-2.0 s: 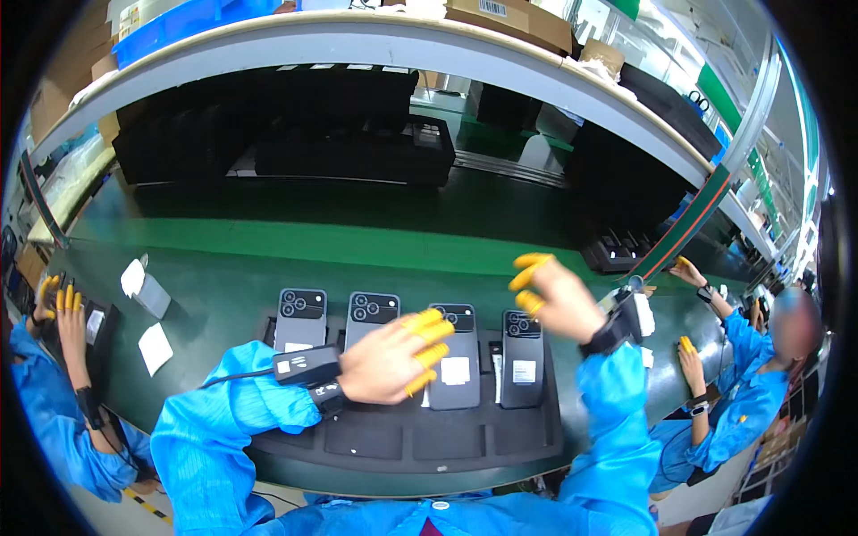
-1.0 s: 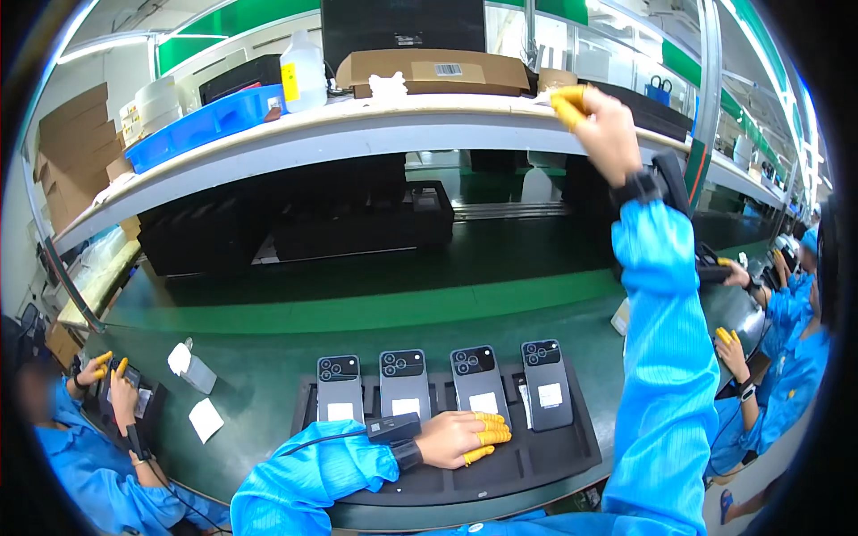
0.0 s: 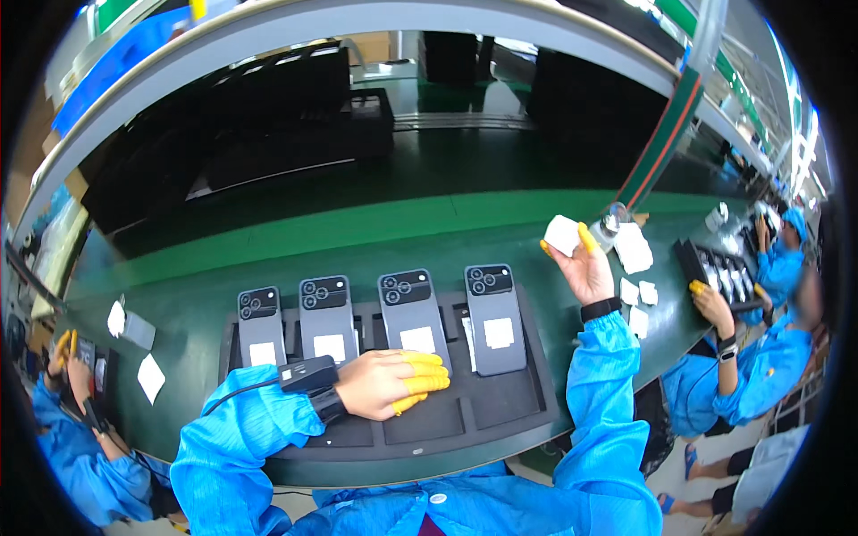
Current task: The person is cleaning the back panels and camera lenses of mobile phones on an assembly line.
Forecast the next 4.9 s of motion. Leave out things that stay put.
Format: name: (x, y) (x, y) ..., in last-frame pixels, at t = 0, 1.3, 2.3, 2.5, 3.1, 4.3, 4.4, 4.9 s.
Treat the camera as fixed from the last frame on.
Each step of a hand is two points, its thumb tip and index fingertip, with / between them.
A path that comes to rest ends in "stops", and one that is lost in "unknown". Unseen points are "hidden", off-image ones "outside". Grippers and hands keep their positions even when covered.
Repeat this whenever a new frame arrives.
white cleaning wipe: (562, 234) (533, 268) (629, 204) (625, 223) (622, 219) (499, 279) stops
left hand: (419, 395)/(446, 382) (416, 396)/(444, 388) (477, 404)/(505, 380) (476, 404)/(500, 381) (481, 402)/(507, 379) (490, 402)/(513, 377) stops
right hand: (583, 227)/(567, 220) (531, 265)/(527, 258) (631, 218)/(627, 201) (630, 238)/(625, 228) (625, 240)/(618, 230) (513, 303)/(499, 290) (514, 305)/(502, 293) (519, 298)/(503, 284)

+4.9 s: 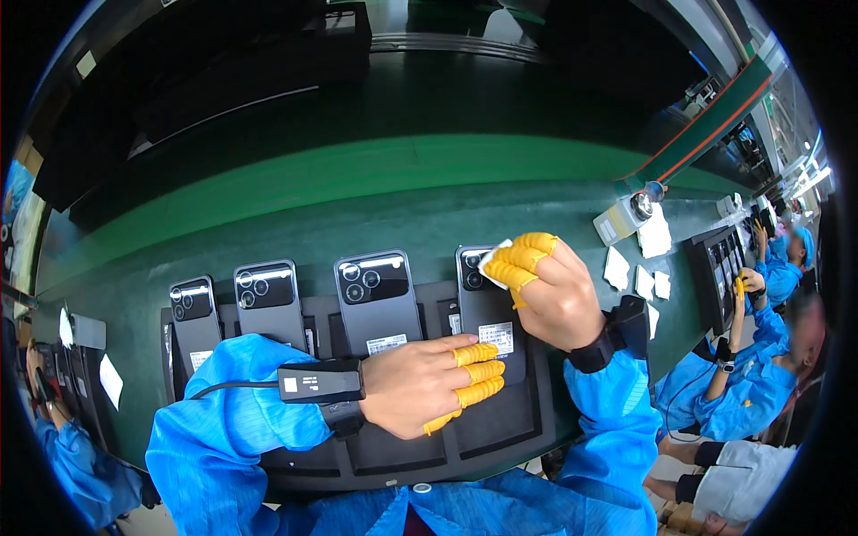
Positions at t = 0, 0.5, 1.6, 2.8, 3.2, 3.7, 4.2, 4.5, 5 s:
white cleaning wipe: (495, 261) (482, 252) (491, 280) (509, 242) (483, 276) (498, 275) (526, 279) (499, 286) (518, 272)
right hand: (514, 287)/(495, 270) (496, 290)/(483, 272) (510, 322)/(500, 310) (528, 259)/(521, 248) (508, 285)/(499, 277) (523, 295)/(508, 282) (543, 303)/(537, 292) (519, 307)/(507, 288) (532, 293)/(517, 276)

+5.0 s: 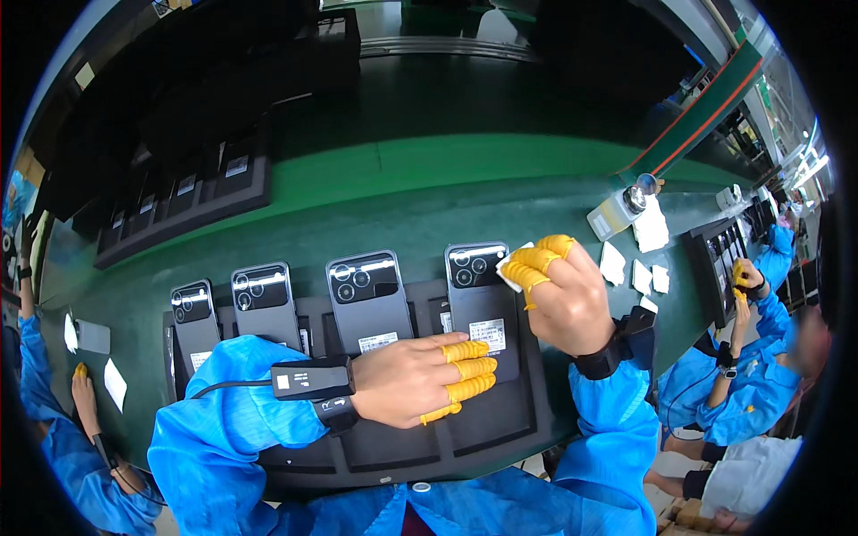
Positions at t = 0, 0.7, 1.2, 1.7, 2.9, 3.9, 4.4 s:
white cleaning wipe: (509, 271) (507, 242) (549, 260) (513, 300) (453, 265) (357, 282) (374, 272)
left hand: (456, 407)/(492, 376) (434, 410)/(496, 378) (438, 407)/(496, 377) (442, 403)/(495, 377) (392, 419)/(425, 383) (392, 414)/(429, 380) (401, 415)/(430, 379)
right hand: (524, 292)/(508, 274) (530, 261)/(520, 252) (566, 280)/(559, 275) (530, 315)/(522, 307) (478, 291)/(456, 274) (388, 318)/(370, 299) (407, 287)/(384, 276)

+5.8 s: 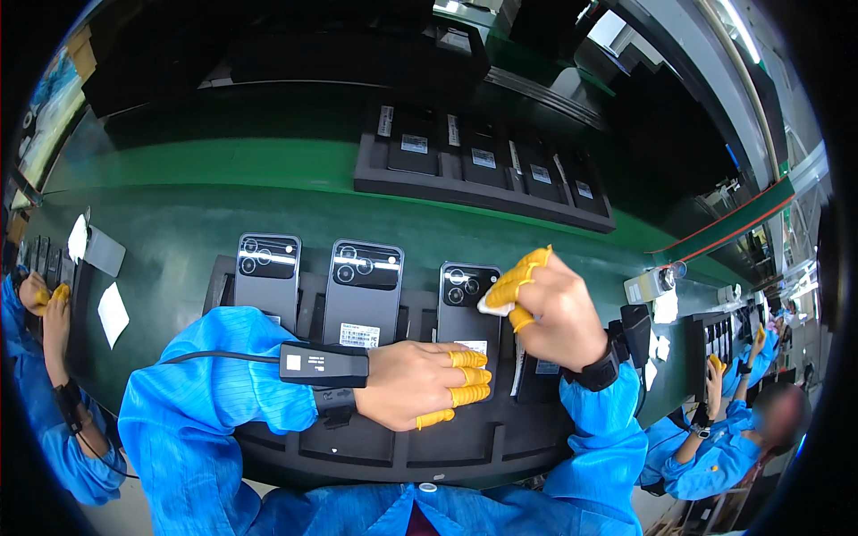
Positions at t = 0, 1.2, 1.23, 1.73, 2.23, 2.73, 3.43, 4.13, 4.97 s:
white cleaning wipe: (492, 303) (462, 261) (463, 264) (477, 271) (492, 294) (473, 303) (484, 309) (513, 287) (463, 286)
right hand: (519, 315)/(504, 306) (482, 290)/(471, 272) (475, 294)/(468, 278) (494, 297)/(485, 278) (518, 318)/(509, 310) (489, 337)/(481, 314) (497, 343)/(487, 321) (529, 310)/(526, 305) (490, 304)/(483, 298)

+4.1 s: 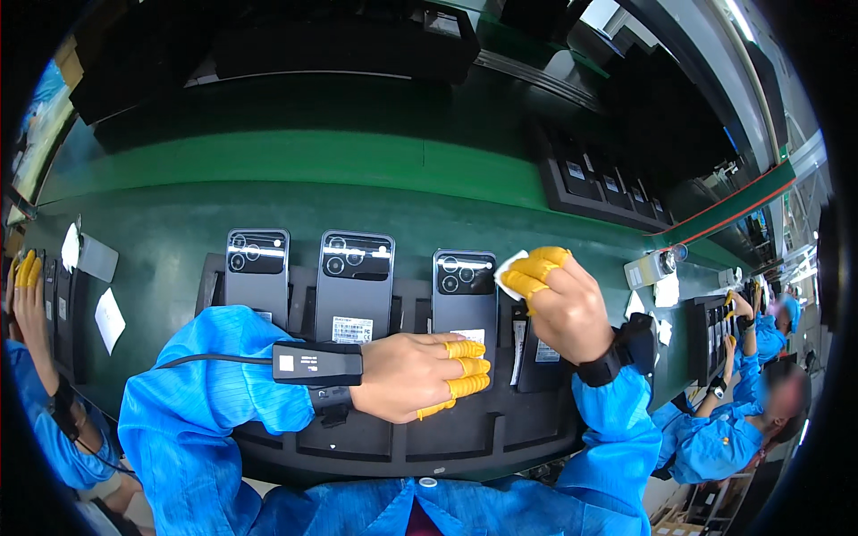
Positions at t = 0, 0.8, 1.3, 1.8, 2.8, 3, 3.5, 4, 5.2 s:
white cleaning wipe: (509, 273) (458, 274) (436, 283) (539, 257) (494, 273) (477, 266) (520, 236) (577, 239) (444, 256)
black tray with four phones: (399, 367) (399, 367) (399, 367) (399, 367) (399, 367) (399, 367) (399, 367) (455, 366) (460, 365)
left hand: (450, 404)/(484, 379) (454, 401)/(490, 379) (441, 403)/(482, 378) (455, 400)/(489, 379) (452, 404)/(488, 377) (454, 403)/(488, 379) (454, 403)/(488, 379) (517, 387)/(533, 359) (415, 389)/(460, 358)
right hand: (527, 297)/(524, 291) (486, 291)/(479, 285) (462, 307)/(450, 293) (563, 274)/(553, 255) (515, 297)/(497, 288) (501, 289)/(490, 277) (545, 254)/(537, 246) (597, 267)/(593, 255) (462, 289)/(452, 275)

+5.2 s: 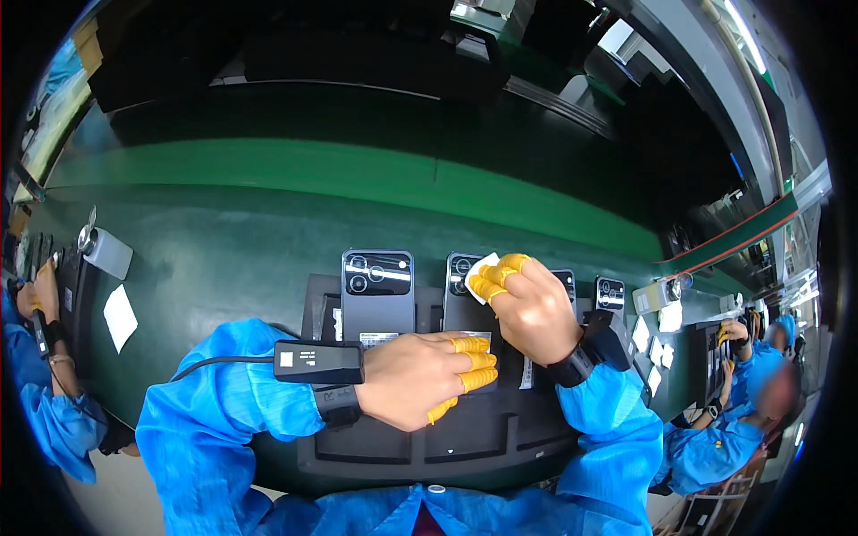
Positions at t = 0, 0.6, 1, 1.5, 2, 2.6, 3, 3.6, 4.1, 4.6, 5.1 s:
white cleaning wipe: (480, 275) (469, 284) (485, 264) (446, 289) (459, 280) (482, 266) (460, 281) (495, 292) (472, 282) (489, 307) (502, 246)
right hand: (495, 306)/(488, 292) (481, 324)/(476, 310) (510, 285)/(499, 276) (481, 296)/(467, 286) (486, 301)/(474, 294) (507, 281)/(499, 275) (486, 294)/(476, 286) (519, 301)/(512, 297) (499, 287)/(486, 281) (517, 304)/(502, 300) (511, 280)/(510, 271)

